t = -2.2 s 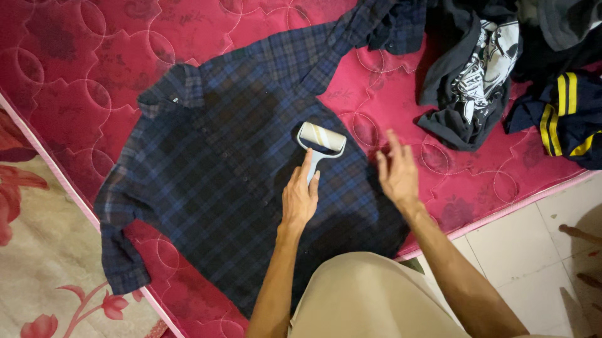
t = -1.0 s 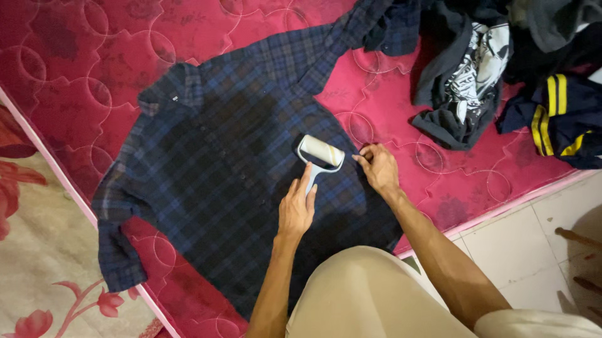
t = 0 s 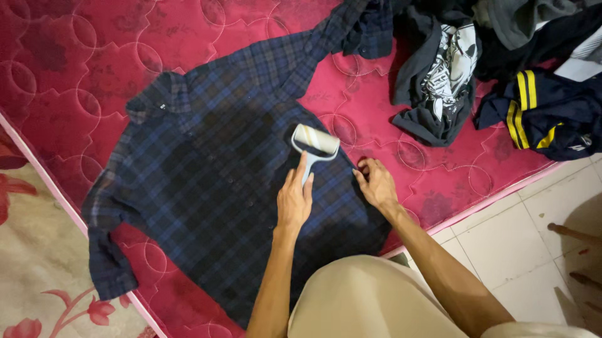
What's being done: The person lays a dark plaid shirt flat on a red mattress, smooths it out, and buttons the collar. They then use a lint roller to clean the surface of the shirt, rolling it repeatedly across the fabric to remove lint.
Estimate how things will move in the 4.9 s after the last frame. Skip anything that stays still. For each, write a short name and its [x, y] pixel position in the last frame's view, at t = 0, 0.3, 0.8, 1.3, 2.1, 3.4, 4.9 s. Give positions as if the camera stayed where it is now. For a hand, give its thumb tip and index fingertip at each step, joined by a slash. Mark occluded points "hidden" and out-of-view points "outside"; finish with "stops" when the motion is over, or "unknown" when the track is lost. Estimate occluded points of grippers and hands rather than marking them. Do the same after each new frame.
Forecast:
white lint roller with pale blue handle: [314, 145] [324, 169] [339, 150] [333, 183] [353, 169] [355, 193] [368, 220]
left hand: [311, 177]/[304, 153] [317, 200]/[314, 176] [330, 177]/[328, 152] [324, 214]/[321, 191] [343, 195]/[342, 170] [345, 222]/[343, 198] [352, 245]/[356, 221]
right hand: [356, 172]/[362, 167] [360, 177]/[365, 175] [361, 179]/[366, 179] [373, 190]/[379, 187] [376, 193]/[383, 193] [384, 203]/[390, 202] [394, 211]/[395, 206]

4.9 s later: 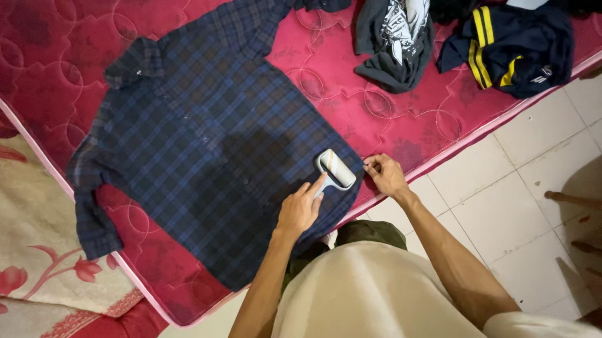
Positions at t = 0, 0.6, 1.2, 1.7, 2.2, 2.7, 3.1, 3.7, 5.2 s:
white lint roller with pale blue handle: [335, 171] [348, 158] [353, 158] [341, 145] [316, 143] [335, 165] [350, 181] [310, 162] [301, 173]
left hand: [319, 195]/[323, 172] [332, 182]/[335, 158] [342, 184]/[342, 159] [344, 190]/[321, 156] [313, 207]/[296, 183] [312, 226]/[301, 199] [309, 226]/[307, 207] [316, 231]/[312, 215] [310, 228]/[304, 216]
right hand: [366, 167]/[368, 163] [375, 165]/[371, 161] [377, 160]/[376, 157] [341, 180]/[347, 176] [326, 163]/[336, 147] [350, 183]/[357, 170] [366, 199]/[372, 185] [324, 177]/[329, 163] [317, 191]/[318, 176]

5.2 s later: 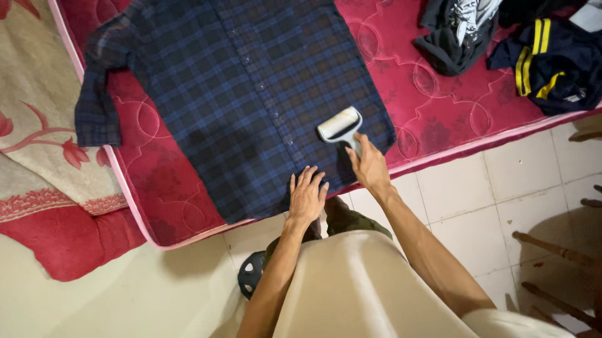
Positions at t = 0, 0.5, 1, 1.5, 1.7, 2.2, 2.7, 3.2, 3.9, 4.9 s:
white lint roller with pale blue handle: [340, 127] [359, 163] [347, 152] [319, 149] [330, 162] [344, 175] [302, 155] [319, 178] [312, 147] [302, 144]
left hand: [326, 185]/[322, 174] [313, 196]/[320, 181] [310, 189]/[313, 179] [306, 186]/[298, 185] [309, 187]/[301, 189] [310, 192]/[304, 192] [306, 196]/[303, 192] [299, 195]/[300, 191] [290, 183]/[269, 159] [288, 184]/[266, 159]
right hand: [350, 149]/[356, 135] [371, 187]/[378, 172] [358, 176]/[366, 163] [332, 169]/[331, 155] [342, 185]/[341, 170] [357, 200]/[359, 185] [312, 177]/[314, 163] [334, 201]/[331, 185] [325, 165]/[328, 151] [315, 164]/[317, 147]

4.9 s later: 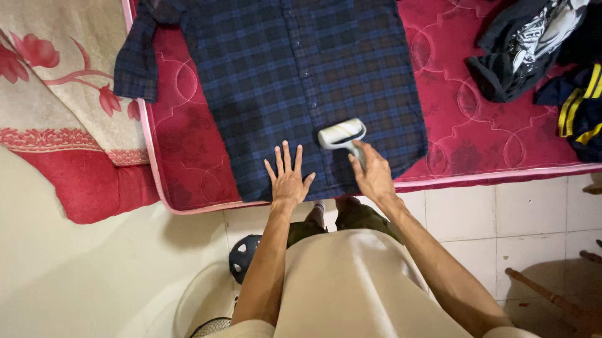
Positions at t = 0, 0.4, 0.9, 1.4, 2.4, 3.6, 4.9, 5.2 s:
white lint roller with pale blue handle: [342, 135] [343, 95] [348, 127] [370, 151] [373, 117] [390, 98] [416, 106] [435, 122]
left hand: [315, 175]/[299, 146] [314, 178]/[298, 147] [314, 170]/[293, 144] [340, 178]/[334, 131] [339, 177]/[331, 132] [359, 155]/[347, 121] [370, 161]/[365, 121] [369, 158]/[364, 122]
right hand: [352, 157]/[356, 141] [349, 118]/[354, 102] [358, 152]/[358, 136] [383, 171]/[381, 155] [381, 144]/[383, 127] [399, 123]/[400, 108] [437, 129]/[431, 110] [456, 144]/[451, 126]

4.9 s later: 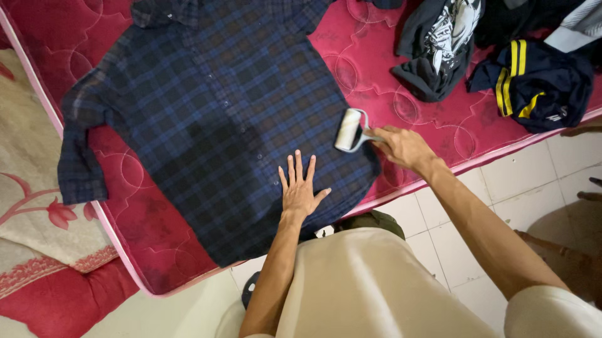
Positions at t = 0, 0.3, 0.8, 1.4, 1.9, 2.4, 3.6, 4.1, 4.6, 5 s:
white lint roller with pale blue handle: [352, 131] [375, 140] [356, 120] [320, 91] [351, 122] [316, 110] [319, 146] [272, 122] [281, 135] [304, 153]
left hand: [330, 192]/[312, 156] [327, 190]/[311, 157] [300, 183]/[277, 159] [300, 185]/[278, 159] [299, 184]/[278, 158] [300, 187]/[278, 161] [298, 186]/[275, 161] [297, 188]/[275, 162] [297, 188]/[273, 163] [288, 184]/[272, 166]
right hand: [379, 147]/[368, 130] [401, 156]/[391, 140] [379, 138]/[374, 121] [335, 113]/[333, 97] [371, 142]/[366, 126] [335, 128]/[332, 111] [335, 167]/[333, 149] [289, 143]/[286, 125] [300, 156]/[295, 140] [324, 172]/[319, 157]

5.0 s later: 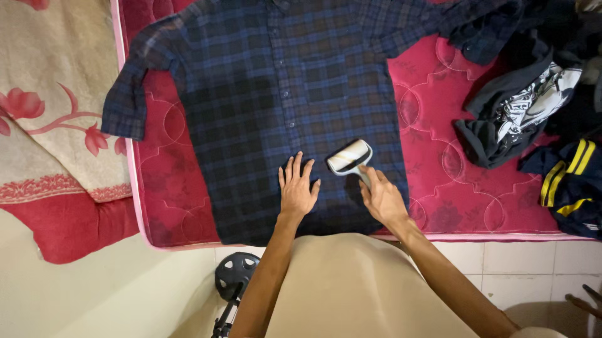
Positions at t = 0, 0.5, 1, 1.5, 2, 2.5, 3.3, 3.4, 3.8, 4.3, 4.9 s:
white lint roller with pale blue handle: [350, 159] [335, 129] [317, 121] [333, 158] [303, 127] [311, 146] [299, 88] [299, 89] [311, 115] [325, 75] [328, 105]
left hand: [319, 182]/[311, 160] [318, 186]/[310, 161] [317, 187]/[307, 162] [314, 188]/[304, 163] [309, 182]/[302, 165] [303, 182]/[300, 171] [305, 158]/[284, 134] [305, 159]/[284, 133] [305, 159]/[284, 135] [306, 160]/[285, 136] [311, 132]/[301, 104]
right hand: [363, 183]/[363, 168] [349, 151]/[350, 133] [324, 144]/[325, 127] [345, 180]/[343, 163] [312, 148]/[315, 130] [323, 169]/[321, 151] [306, 109]/[310, 91] [305, 112]/[307, 95] [320, 139]/[321, 120] [330, 98]/[336, 81] [335, 132]/[338, 111]

